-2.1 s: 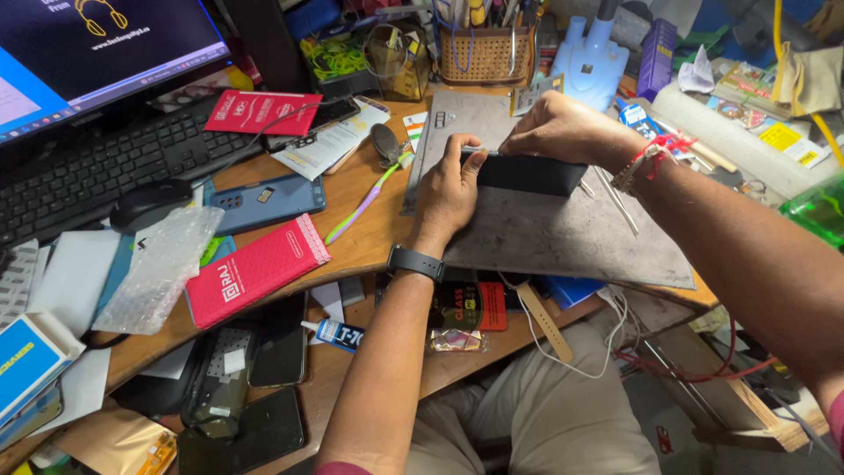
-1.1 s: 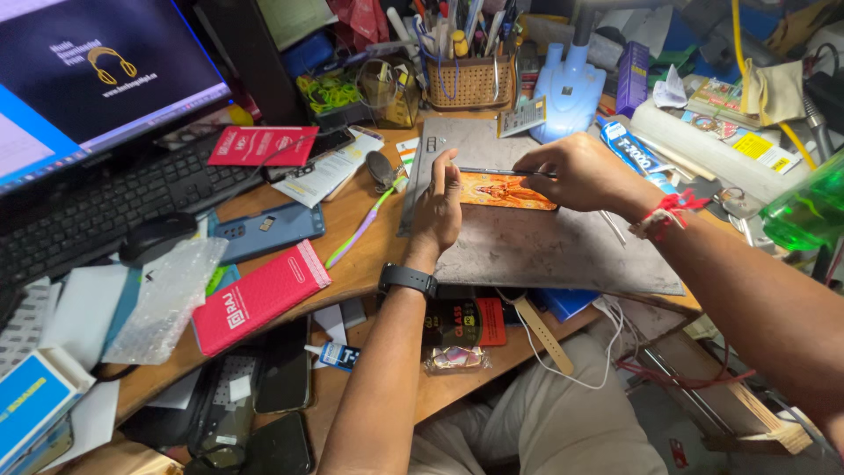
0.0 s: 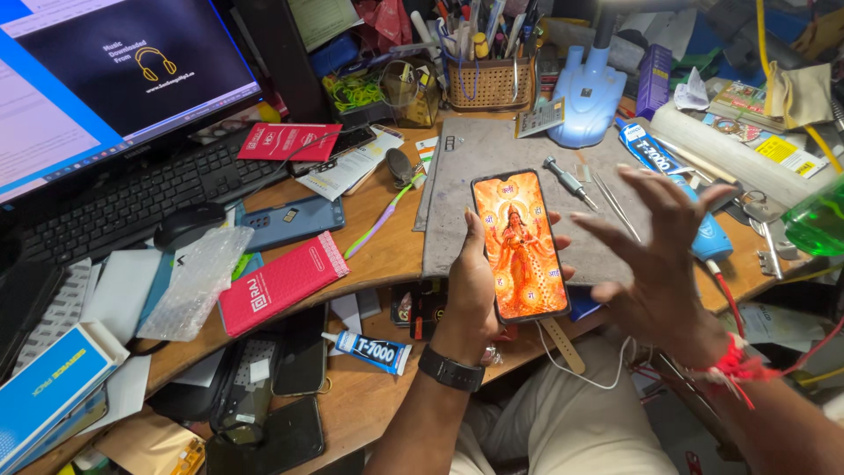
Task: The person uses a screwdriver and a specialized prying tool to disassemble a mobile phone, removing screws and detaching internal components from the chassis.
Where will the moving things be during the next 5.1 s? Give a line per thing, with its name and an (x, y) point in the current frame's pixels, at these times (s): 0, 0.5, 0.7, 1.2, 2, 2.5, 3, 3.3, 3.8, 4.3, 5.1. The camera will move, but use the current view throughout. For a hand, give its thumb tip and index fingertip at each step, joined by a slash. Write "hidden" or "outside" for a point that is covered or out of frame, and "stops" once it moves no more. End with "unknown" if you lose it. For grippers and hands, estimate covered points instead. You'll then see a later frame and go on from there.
smartphone with back cover removed: (520, 245) (515, 244) (515, 243) (519, 249) (527, 249) (523, 247) (520, 260) (514, 270) (515, 274) (515, 275) (501, 165)
left hand: (463, 211)/(543, 208) (451, 209)/(547, 212) (452, 209)/(548, 209) (456, 212)/(550, 211) (465, 211)/(559, 213) (458, 211)/(548, 203) (456, 218)/(572, 210) (453, 223)/(571, 217) (458, 227)/(574, 230) (452, 233)/(563, 231) (343, 214)/(329, 196)
right hand: (597, 291)/(577, 220) (586, 377)/(565, 282) (577, 392)/(552, 287) (566, 365)/(545, 266) (551, 414)/(529, 301) (649, 398)/(621, 297) (615, 277)/(587, 250) (591, 259)/(561, 258) (582, 252)/(563, 267) (580, 244)/(557, 257) (509, 174)/(510, 173)

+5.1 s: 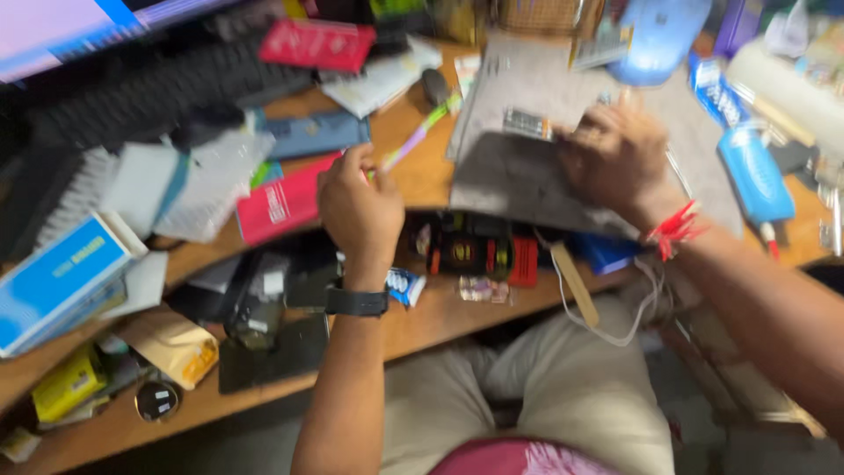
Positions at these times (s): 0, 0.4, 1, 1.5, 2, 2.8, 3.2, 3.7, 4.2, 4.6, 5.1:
smartphone with back cover removed: (551, 131) (559, 197) stops
small precision screwdriver: (620, 157) (612, 160) (619, 143) (553, 101) (544, 112) (536, 119) (532, 120) (528, 129) (532, 128) (531, 132) (527, 136)
left hand: (381, 166)/(368, 146) (369, 167)/(362, 164) (364, 160)/(361, 161) (489, 150)/(485, 155) (502, 157)/(503, 154) (510, 156)/(502, 159) (508, 156)/(503, 159) (513, 161)/(505, 163) (516, 164)/(508, 167) stops
right hand: (562, 137)/(562, 136) (594, 165)/(595, 154) (621, 151)/(619, 129) (557, 96)/(569, 61) (550, 114)/(564, 80) (539, 125)/(551, 94) (539, 128)/(546, 95) (529, 137)/(527, 114) (536, 131)/(535, 103) (533, 138)/(528, 113) (526, 143)/(519, 117)

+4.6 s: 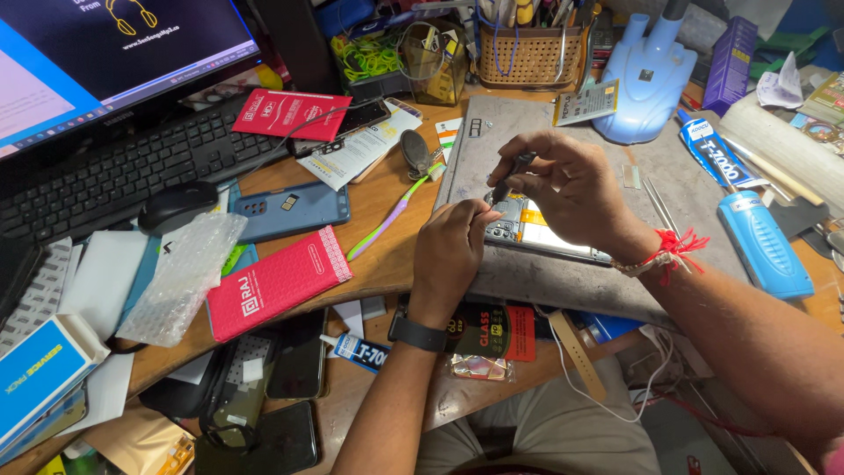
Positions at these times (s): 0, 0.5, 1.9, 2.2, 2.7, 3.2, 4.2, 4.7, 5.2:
small precision screwdriver: (508, 182) (502, 186) (493, 186) (491, 188) (497, 183) (490, 185) (490, 186) stops
left hand: (494, 212)/(484, 211) (494, 213)/(484, 210) (313, 216)/(304, 213) (316, 220)/(308, 216) (316, 211)/(314, 206) (302, 196)/(303, 197) (296, 176)/(289, 180) (457, 228)/(457, 226) (473, 231)/(460, 233)
right hand: (510, 183)/(504, 157) (503, 189)/(493, 162) (488, 173)/(478, 145) (492, 177)/(476, 147) (493, 168)/(482, 140) (493, 178)/(475, 149) (482, 178)/(466, 148) (484, 179)/(470, 150) (499, 172)/(483, 152)

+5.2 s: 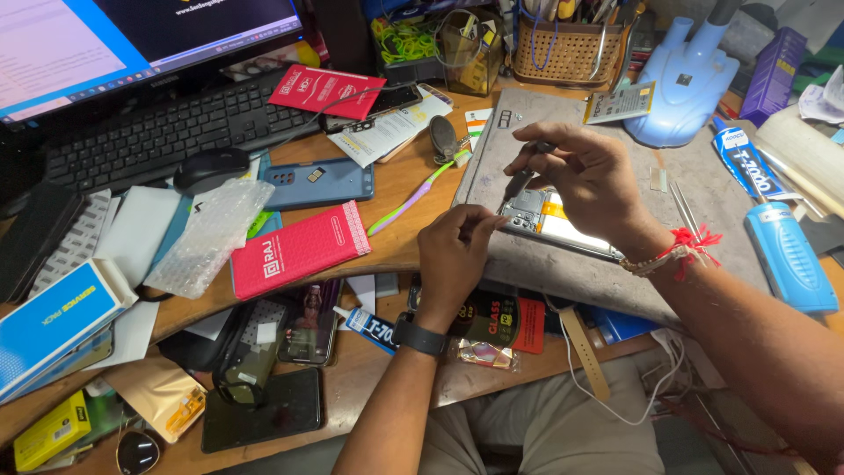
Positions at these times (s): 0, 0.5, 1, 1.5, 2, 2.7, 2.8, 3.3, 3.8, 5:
smartphone with back cover removed: (561, 224) (561, 224) (561, 224) (549, 226) (532, 222) (557, 224) stops
small precision screwdriver: (520, 178) (514, 186) (505, 191) (511, 190) (498, 194) (510, 180) (512, 186) (504, 188) (502, 192) (526, 183)
left hand: (501, 217)/(488, 219) (498, 217)/(484, 219) (501, 227)/(484, 222) (528, 251)/(498, 221) (520, 251)/(491, 217) (349, 178)/(347, 178) (349, 178)/(347, 179) (342, 160)/(342, 166) (472, 202)/(469, 207) (512, 216)/(505, 216)
right hand: (534, 160)/(519, 140) (529, 166)/(514, 148) (511, 181)/(509, 155) (520, 179)/(505, 160) (504, 196)/(490, 168) (511, 171)/(498, 136) (509, 175)/(500, 140) (500, 179)/(487, 147) (498, 177)/(483, 149) (537, 163)/(522, 146)

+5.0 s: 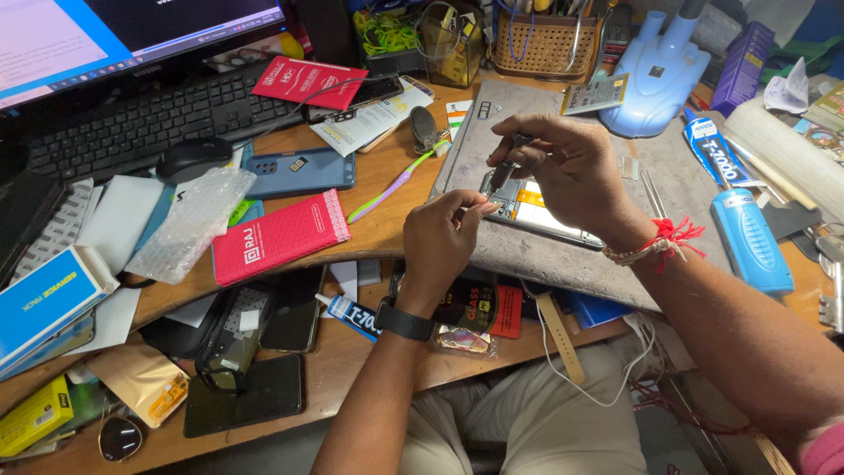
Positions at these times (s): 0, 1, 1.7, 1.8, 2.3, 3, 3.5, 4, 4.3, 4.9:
small precision screwdriver: (502, 170) (509, 182) (510, 190) (511, 186) (517, 180) stops
left hand: (490, 202)/(483, 203) (528, 237)/(500, 216) (323, 174)/(325, 158) (329, 174)/(336, 158) (341, 163)/(342, 157) (336, 152)/(331, 155) (461, 177)/(457, 178) (456, 177)/(463, 175) (445, 188)/(441, 184) (302, 180)/(295, 175)
right hand: (513, 150)/(499, 133) (514, 168)/(498, 160) (510, 179)/(490, 153) (514, 174)/(494, 146) (519, 168)/(510, 138) (511, 169)/(501, 139) (517, 167)/(507, 138) (513, 175)/(503, 144) (516, 174)/(505, 145) (507, 175)/(503, 144)

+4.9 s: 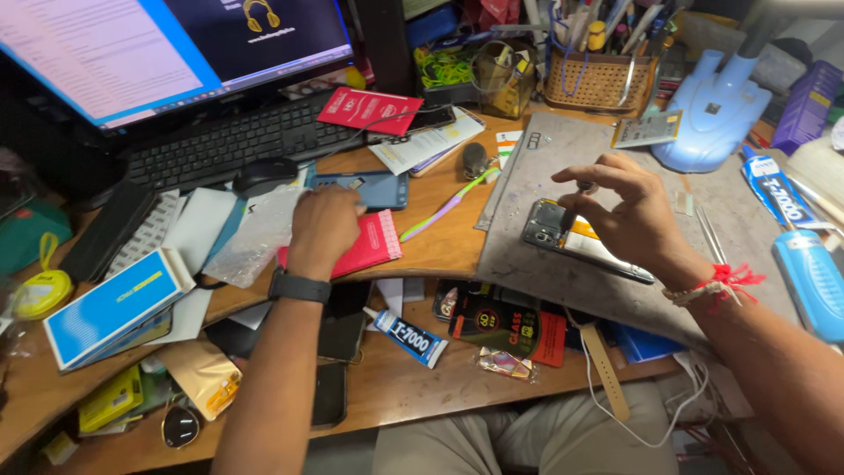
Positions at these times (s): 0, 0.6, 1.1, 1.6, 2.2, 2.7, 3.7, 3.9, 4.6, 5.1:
small precision screwdriver: (571, 214) (575, 210) (569, 216) (567, 219) (671, 146) (687, 143) (554, 166) (553, 167) (550, 177) (547, 177)
left hand: (365, 207)/(359, 202) (402, 206)/(404, 203) (409, 201)/(398, 204) (387, 187)/(392, 182) (472, 200)/(455, 201) (524, 206)/(518, 206) (531, 197)/(522, 198) (532, 197)/(523, 198) (563, 234)/(536, 205) (525, 190)/(510, 186)
right hand: (563, 209)/(560, 180) (572, 204)/(564, 175) (570, 205)/(554, 177) (569, 209)/(553, 190) (701, 107)/(706, 89) (714, 107)/(719, 86) (562, 145)/(562, 129) (562, 149)/(559, 133) (555, 160)/(544, 146) (542, 163)/(535, 136)

